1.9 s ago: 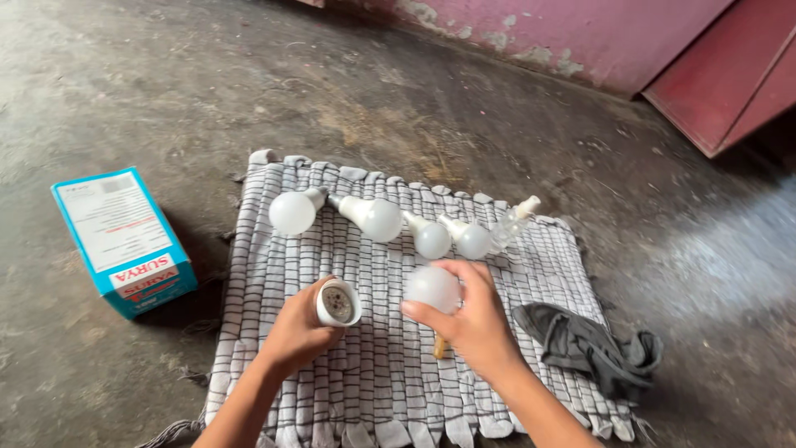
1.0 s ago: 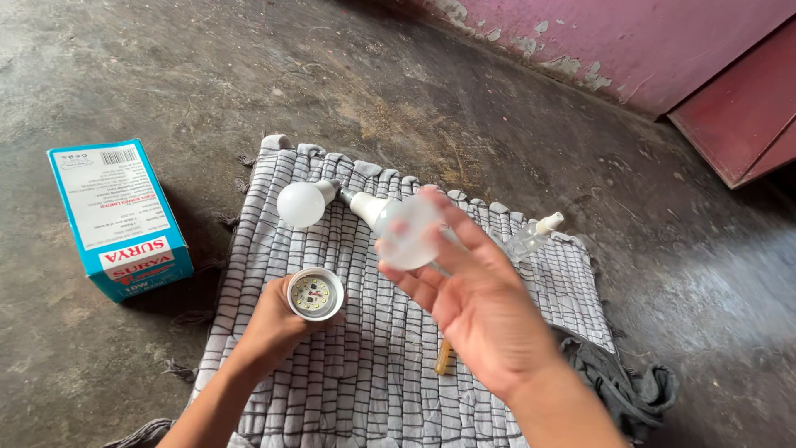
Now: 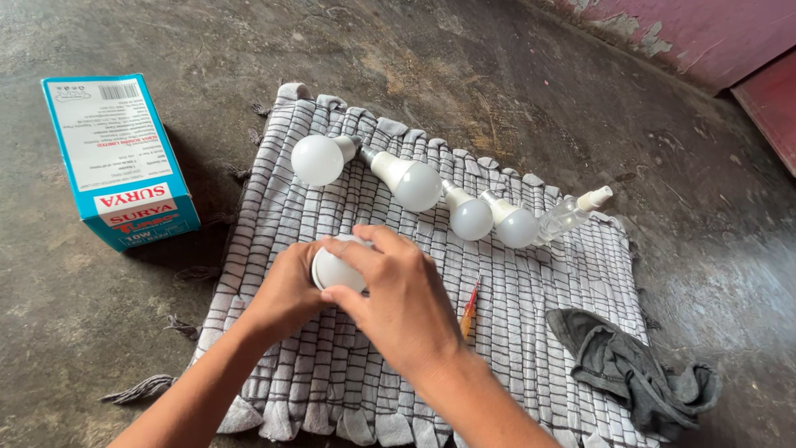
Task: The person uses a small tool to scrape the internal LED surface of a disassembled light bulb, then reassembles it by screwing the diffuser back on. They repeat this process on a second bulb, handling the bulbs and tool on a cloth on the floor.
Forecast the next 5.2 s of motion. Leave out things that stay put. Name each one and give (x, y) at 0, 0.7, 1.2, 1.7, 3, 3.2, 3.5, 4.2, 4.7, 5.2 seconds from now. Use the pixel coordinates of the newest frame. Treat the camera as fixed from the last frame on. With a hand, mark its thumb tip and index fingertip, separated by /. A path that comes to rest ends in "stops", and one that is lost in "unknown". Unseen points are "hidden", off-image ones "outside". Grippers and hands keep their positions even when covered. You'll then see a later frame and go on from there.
frosted bulb diffuser dome: (341, 265) (348, 273) (351, 271) (337, 264) (336, 268) (341, 270) (340, 282) (344, 283) (344, 285) (327, 269)
left hand: (353, 295)/(355, 267) (351, 297)/(351, 273) (345, 294)/(349, 278) (348, 289)/(353, 270) (346, 287)/(353, 269) (347, 290)/(352, 271) (351, 301)/(355, 268) (351, 301)/(353, 274) (354, 303)/(352, 275) (343, 294)/(343, 278)
right hand: (327, 295)/(325, 239) (336, 298)/(338, 248) (335, 292)/(344, 251) (331, 288)/(332, 235) (327, 291)/(350, 238) (329, 294)/(350, 241) (337, 310)/(348, 266) (331, 310)/(342, 261) (343, 312)/(325, 263) (312, 289)/(330, 235)

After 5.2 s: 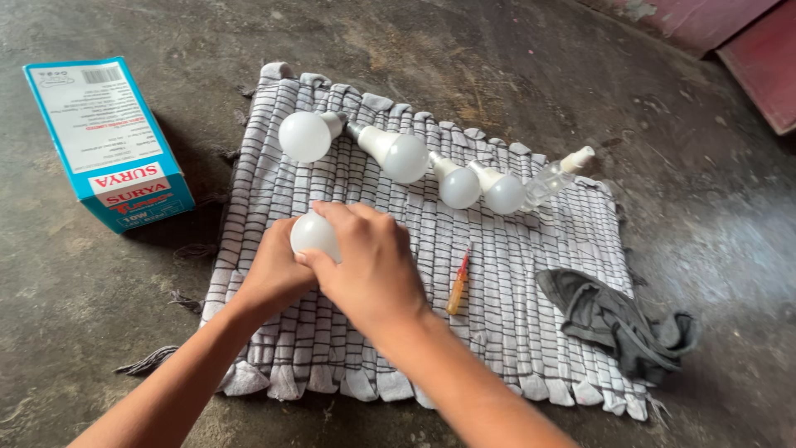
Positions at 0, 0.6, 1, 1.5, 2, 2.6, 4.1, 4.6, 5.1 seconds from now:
frosted bulb diffuser dome: (316, 236) (302, 229) (310, 237) (317, 249) (325, 251) (324, 243) (317, 240) (317, 241) (321, 250)
right hand: (303, 256)/(317, 205) (302, 251)/(287, 203) (307, 253)/(310, 220) (329, 265)/(308, 230) (334, 272)/(315, 233) (315, 277)/(307, 209) (330, 249)/(304, 227) (325, 268)/(292, 227) (318, 280)/(310, 233)

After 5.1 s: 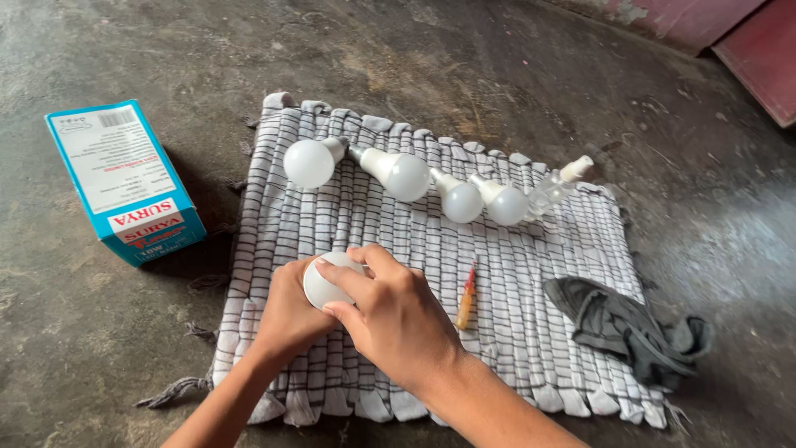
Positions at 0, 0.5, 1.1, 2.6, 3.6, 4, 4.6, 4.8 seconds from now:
white LED bulb body: hidden hidden hidden hidden (313, 275) (369, 269) (307, 282) (314, 284)
frosted bulb diffuser dome: (331, 280) (341, 292) (328, 285) (324, 279) (310, 244) (332, 266) (292, 285) (294, 287)
left hand: (352, 303)/(350, 280) (359, 312)/(352, 291) (353, 305)/(350, 291) (356, 295)/(350, 286) (284, 231)/(341, 240) (279, 234)/(326, 229) (272, 250)/(309, 253) (274, 251)/(312, 254)
right hand: (329, 311)/(319, 264) (342, 325)/(332, 280) (331, 312)/(319, 276) (343, 297)/(305, 268) (302, 285)/(324, 256) (362, 294)/(366, 253) (319, 310)/(305, 257) (321, 308)/(320, 271)

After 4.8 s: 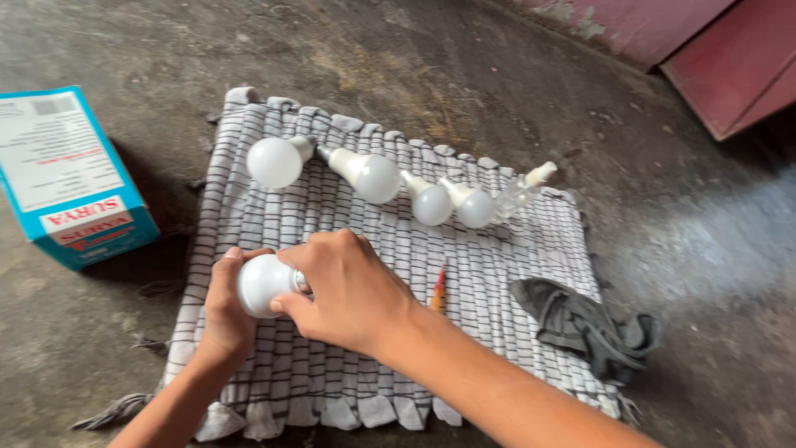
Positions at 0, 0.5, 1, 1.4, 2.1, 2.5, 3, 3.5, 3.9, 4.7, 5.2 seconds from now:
white LED bulb body: (274, 284) (332, 296) (298, 294) hidden hidden hidden hidden hidden hidden hidden hidden
frosted bulb diffuser dome: (252, 287) (320, 262) (317, 286) (303, 291) (301, 286) (307, 305) (295, 293) (301, 291) (277, 278) (286, 291) (283, 276)
left hand: (232, 252)/(273, 254) (316, 285)/(313, 255) (317, 313)/(316, 239) (321, 302)/(305, 279) (320, 303)/(320, 271) (323, 313)/(314, 287) (322, 306)/(317, 287) (314, 308)/(317, 278) (309, 297)/(309, 273) (318, 307)/(309, 280) (313, 294)/(304, 275)
right hand: (279, 308)/(278, 270) (339, 301)/(330, 293) (343, 279)/(338, 236) (286, 316)/(297, 261) (289, 307)/(300, 264) (305, 329)/(298, 279) (293, 318)/(282, 281) (288, 308)/(297, 272) (287, 305)/(257, 257) (277, 320)/(269, 269) (277, 312)/(279, 232)

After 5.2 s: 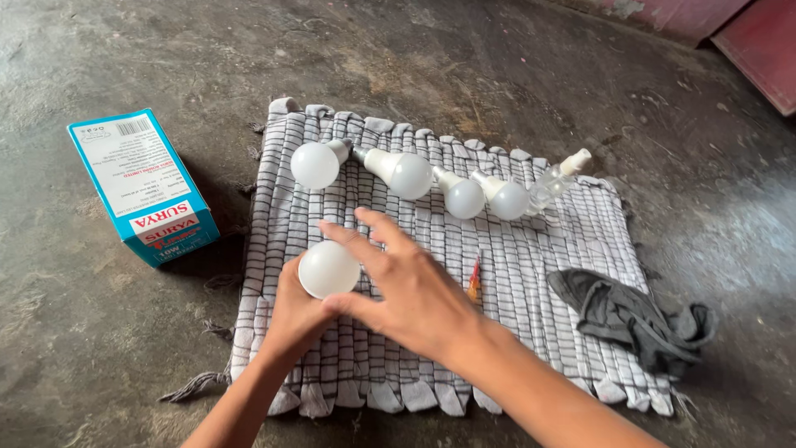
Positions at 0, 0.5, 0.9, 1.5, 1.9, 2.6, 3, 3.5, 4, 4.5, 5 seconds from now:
white LED bulb body: hidden hidden hidden hidden hidden hidden (390, 192) (627, 191) (549, 254) hidden hidden
frosted bulb diffuser dome: (328, 270) (328, 278) (334, 282) (333, 276) (342, 287) (341, 285) (428, 197) (632, 233) (596, 260) (382, 256) (360, 259)
left hand: (357, 287)/(348, 269) (361, 300)/(354, 284) (359, 299)/(356, 280) (357, 295)/(354, 283) (360, 297)/(357, 282) (353, 295)/(353, 283) (411, 242)/(405, 169) (672, 237)/(685, 138) (534, 278)/(545, 213) (409, 272)/(406, 251) (381, 278)/(377, 251)
right hand: (326, 302)/(326, 228) (322, 302)/(329, 255) (340, 310)/(329, 248) (346, 299)/(316, 263) (357, 298)/(328, 261) (349, 297)/(332, 257) (570, 188)/(506, 197) (661, 179)/(600, 154) (673, 180)/(587, 186) (347, 227)/(356, 199) (438, 246)/(453, 213)

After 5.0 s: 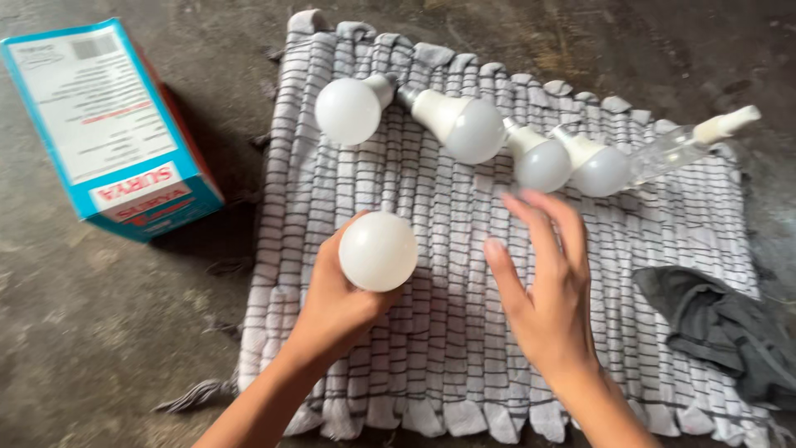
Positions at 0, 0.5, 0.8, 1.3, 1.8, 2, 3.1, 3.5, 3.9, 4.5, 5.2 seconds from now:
white LED bulb body: hidden hidden hidden hidden hidden hidden hidden hidden hidden (401, 284) (400, 255)
frosted bulb diffuser dome: (378, 251) (395, 247) (405, 246) (393, 252) (387, 292) (379, 297) (378, 299) (369, 290) (389, 305) (438, 287) (439, 251)
small red and yellow screwdriver: (520, 305) (513, 307) (558, 376) (525, 332) hidden hidden hidden (531, 343) (531, 343) (534, 336) (537, 328)
left hand: (403, 278)/(401, 243) (376, 239)/(405, 234) (430, 292)/(377, 204) (427, 288)/(395, 245) (396, 293)/(404, 258) (401, 299)/(407, 267) (400, 305)/(401, 278) (399, 293)/(390, 275) (402, 301)/(402, 256) (434, 333)/(437, 245) (430, 292)/(404, 235)
right hand: (482, 249)/(505, 202) (512, 325)/(501, 279) (556, 382)/(530, 308) (524, 328)/(511, 286) (377, 317)/(379, 249) (377, 320)/(374, 268) (376, 335)/(360, 280) (356, 314)/(359, 258) (404, 325)/(374, 294) (465, 324)/(477, 265) (507, 322)/(511, 285)

